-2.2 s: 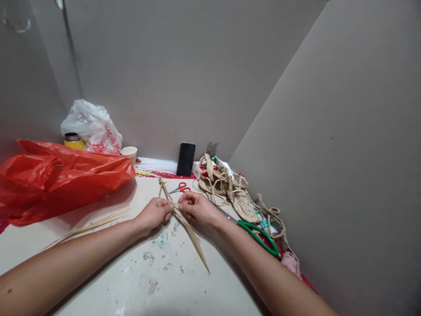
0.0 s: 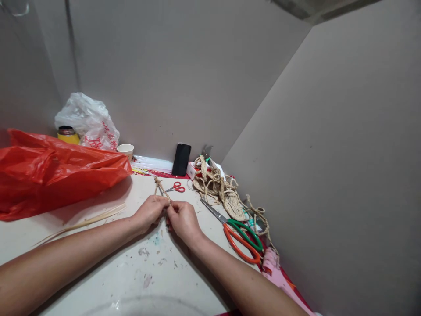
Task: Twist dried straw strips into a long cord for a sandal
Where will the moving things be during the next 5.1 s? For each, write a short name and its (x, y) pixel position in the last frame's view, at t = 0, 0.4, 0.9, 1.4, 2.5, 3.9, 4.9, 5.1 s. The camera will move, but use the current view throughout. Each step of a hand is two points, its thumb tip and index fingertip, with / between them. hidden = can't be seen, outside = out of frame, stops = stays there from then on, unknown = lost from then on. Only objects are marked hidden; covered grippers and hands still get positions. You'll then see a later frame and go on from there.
left hand: (171, 205)/(171, 210) (172, 204)/(173, 206) (170, 204)/(167, 197) (170, 207)/(167, 202) (168, 222)/(173, 192) (168, 208)/(164, 212) (174, 211)/(165, 216) (171, 210)/(166, 216)
right hand: (167, 207)/(166, 217) (167, 211)/(165, 217) (172, 198)/(171, 207) (167, 206)/(168, 218) (168, 208)/(177, 213) (168, 210)/(171, 216) (174, 213)/(178, 221) (168, 212)/(169, 221)

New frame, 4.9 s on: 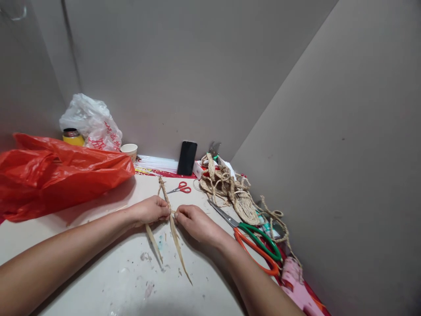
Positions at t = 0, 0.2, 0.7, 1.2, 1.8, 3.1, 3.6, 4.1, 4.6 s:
left hand: (177, 214)/(167, 219) (174, 213)/(169, 219) (173, 214)/(167, 218) (175, 214)/(168, 216) (175, 217)/(168, 221) (163, 216)/(164, 215) (165, 218)/(166, 227) (169, 217)/(166, 227) (172, 216)/(168, 225)
right hand: (177, 216)/(181, 225) (170, 215)/(171, 225) (171, 221)/(169, 235) (172, 227)/(178, 242) (170, 211)/(176, 224) (167, 218)/(168, 222) (166, 218)/(169, 228) (170, 220)/(169, 231) (173, 220)/(173, 228)

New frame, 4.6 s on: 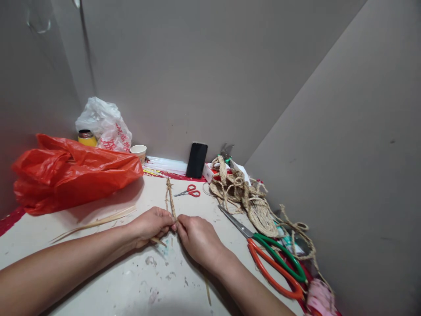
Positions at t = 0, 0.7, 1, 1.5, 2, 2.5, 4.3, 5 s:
left hand: (179, 220)/(175, 229) (177, 223)/(169, 229) (179, 224)/(173, 229) (178, 223)/(175, 230) (172, 226)/(168, 237) (178, 277)/(174, 283) (173, 226)/(167, 233) (180, 227)/(174, 235)
right hand: (180, 224)/(180, 232) (175, 234)/(173, 246) (175, 232)/(182, 249) (171, 218)/(178, 233) (173, 221)/(179, 233) (172, 226)/(173, 232) (169, 241)/(172, 256) (170, 220)/(177, 239)

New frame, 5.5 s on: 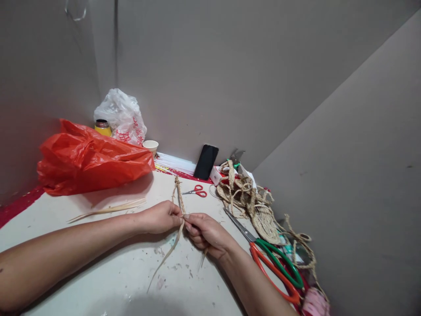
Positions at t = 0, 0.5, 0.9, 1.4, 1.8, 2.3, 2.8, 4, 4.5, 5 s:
left hand: (183, 220)/(179, 228) (173, 235)/(176, 237) (185, 286)/(176, 296) (184, 222)/(186, 228) (185, 222)/(183, 233) (184, 223)/(181, 229) (186, 221)/(177, 227) (181, 225)/(177, 236) (171, 264)/(174, 263) (183, 221)/(185, 229)
right hand: (184, 216)/(190, 229) (181, 220)/(193, 232) (184, 220)/(186, 227) (185, 220)/(188, 228) (183, 224)/(183, 235) (190, 227)/(194, 237) (179, 234)/(182, 248) (182, 219)/(187, 232) (179, 222)/(185, 235) (185, 221)/(187, 232)

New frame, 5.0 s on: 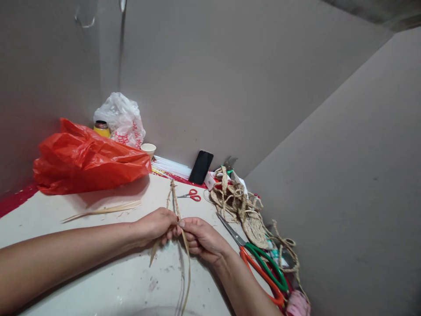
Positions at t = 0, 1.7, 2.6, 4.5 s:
wide dried straw strip: (105, 211) (160, 242) (160, 273) (192, 245)
right hand: (179, 223)/(181, 235) (163, 203)/(167, 205) (161, 252)/(170, 266) unknown

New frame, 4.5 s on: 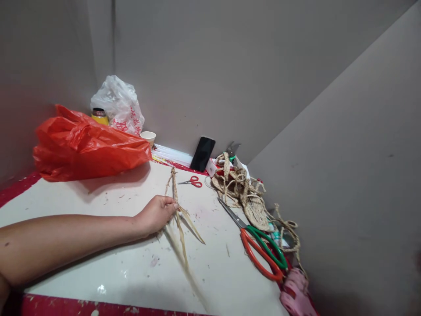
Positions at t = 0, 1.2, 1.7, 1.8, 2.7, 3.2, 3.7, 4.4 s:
wide dried straw strip: (191, 225) (189, 225) (191, 222) (190, 221) (184, 210) (194, 229) (206, 253) (181, 261)

